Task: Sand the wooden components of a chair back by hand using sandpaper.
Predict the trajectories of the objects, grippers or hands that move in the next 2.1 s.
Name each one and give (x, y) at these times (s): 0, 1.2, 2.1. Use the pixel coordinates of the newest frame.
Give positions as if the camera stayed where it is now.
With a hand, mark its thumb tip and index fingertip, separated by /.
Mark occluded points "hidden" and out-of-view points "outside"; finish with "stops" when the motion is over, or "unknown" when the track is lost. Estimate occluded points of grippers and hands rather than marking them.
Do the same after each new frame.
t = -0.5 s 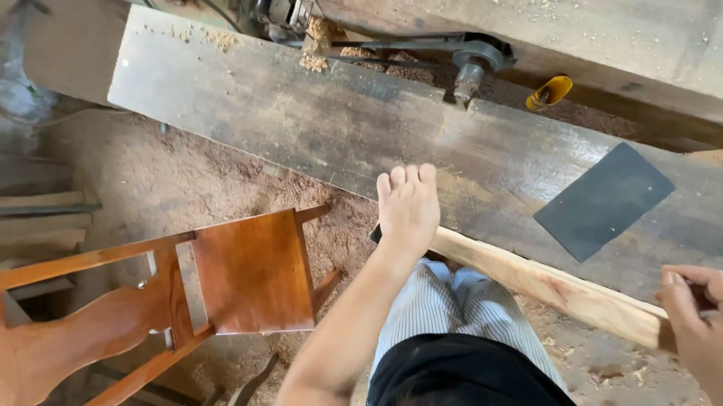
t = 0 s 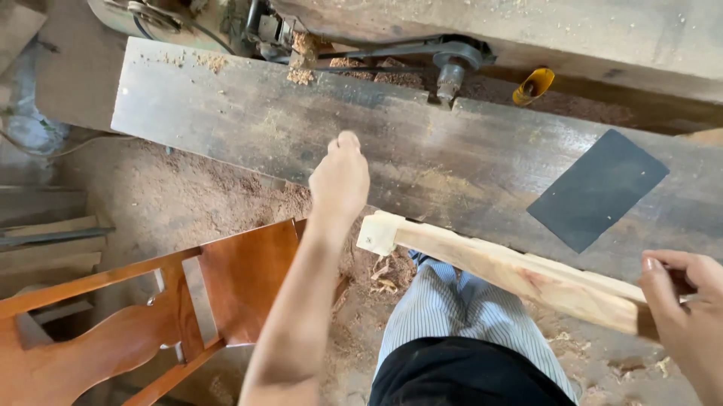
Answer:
left hand: (351, 146)/(351, 153) (397, 182)/(388, 188) (399, 246)/(388, 209)
right hand: (649, 261)/(651, 263) (645, 279)/(642, 278) (636, 266)/(643, 259)

